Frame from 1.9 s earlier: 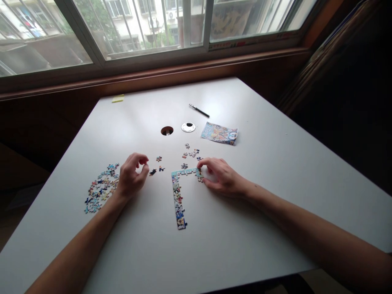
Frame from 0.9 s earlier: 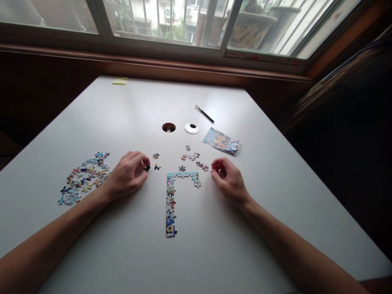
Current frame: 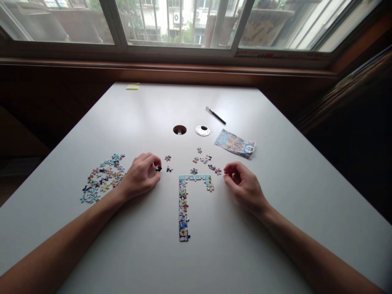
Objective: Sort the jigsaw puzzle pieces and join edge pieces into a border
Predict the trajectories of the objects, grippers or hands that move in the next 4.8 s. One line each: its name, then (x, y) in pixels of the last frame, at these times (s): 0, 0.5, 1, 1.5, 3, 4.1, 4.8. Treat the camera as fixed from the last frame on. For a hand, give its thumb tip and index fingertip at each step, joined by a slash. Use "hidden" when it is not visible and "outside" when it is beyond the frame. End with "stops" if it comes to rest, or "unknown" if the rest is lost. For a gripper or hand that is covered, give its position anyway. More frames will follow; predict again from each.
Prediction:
dark navy puzzle piece: (158, 169) (162, 168) (164, 166) (163, 165) (161, 165) (164, 165) (166, 164)
pale multicolored puzzle piece: (199, 150) (199, 150) (199, 150) (199, 150) (199, 150) (220, 184) (214, 196)
left hand: (156, 172)/(159, 168) (157, 170)/(165, 167) (160, 168)/(161, 163) (160, 167)/(159, 164) (158, 166)/(166, 167) (160, 168)/(164, 166) (207, 195)/(209, 195)
right hand: (226, 176)/(225, 173) (226, 176)/(225, 173) (226, 176)/(225, 173) (226, 174)/(222, 169) (212, 168)/(209, 165) (222, 190)/(219, 183) (218, 203)/(216, 196)

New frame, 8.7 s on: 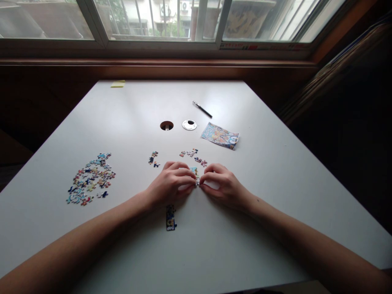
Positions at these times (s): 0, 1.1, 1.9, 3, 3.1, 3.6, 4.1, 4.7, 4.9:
blue-gray puzzle piece: (181, 164) (181, 164) (181, 164) (181, 164) (181, 164) (181, 164) (181, 164) (174, 157) (172, 156)
left hand: (193, 185)/(196, 186) (193, 185)/(196, 185) (168, 174)/(161, 181) (149, 171)/(135, 177) (149, 171)/(134, 177) (148, 171)/(133, 177) (159, 168)/(155, 171) (173, 157)/(176, 159) (172, 157)/(173, 158)
right hand: (203, 185)/(200, 185) (204, 185)/(200, 186) (208, 182)/(210, 182) (222, 182)/(239, 177) (222, 182)/(239, 178) (222, 182)/(239, 177) (221, 181)/(237, 178) stops

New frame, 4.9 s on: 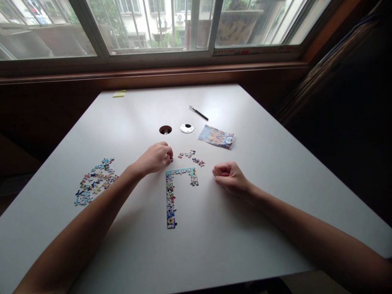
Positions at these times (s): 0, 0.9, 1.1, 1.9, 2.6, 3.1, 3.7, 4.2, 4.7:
blue-gray puzzle piece: (171, 158) (195, 181) (195, 181) (197, 187) stops
left hand: (170, 159)/(172, 160) (197, 181)/(193, 180) (198, 181)/(194, 181) (182, 187)/(192, 185) (182, 191)/(195, 189) stops
right hand: (218, 181)/(230, 176) (201, 184)/(200, 180) (201, 186)/(199, 180) (201, 189)/(201, 187) stops

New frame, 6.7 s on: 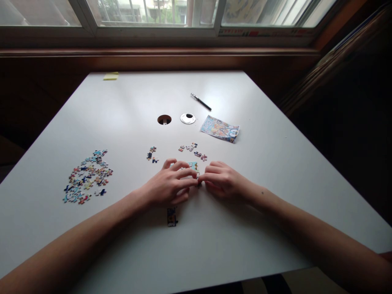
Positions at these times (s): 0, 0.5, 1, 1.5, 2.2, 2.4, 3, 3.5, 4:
left hand: (186, 188)/(199, 185) (149, 158)/(140, 167) (152, 173)/(143, 180) stops
right hand: (208, 182)/(199, 183) (210, 178)/(216, 182) (212, 178)/(223, 182) stops

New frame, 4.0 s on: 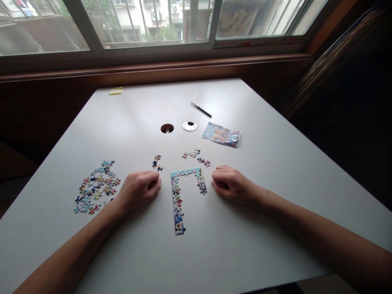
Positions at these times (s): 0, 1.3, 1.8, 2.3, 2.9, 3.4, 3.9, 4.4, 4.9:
pink and purple puzzle piece: (207, 163) (207, 163) (207, 164) (211, 169) (212, 168) (212, 176) (212, 171) (213, 168) (213, 166)
left hand: (158, 180)/(149, 188) (162, 180)/(169, 165) (163, 182)/(169, 165) stops
right hand: (216, 184)/(229, 187) (212, 176)/(203, 160) (211, 177)/(203, 162) (215, 172)/(208, 170) (215, 169)/(208, 169) (216, 177)/(214, 174) (216, 171)/(213, 170) (216, 168)/(212, 168) (216, 167)/(212, 166)

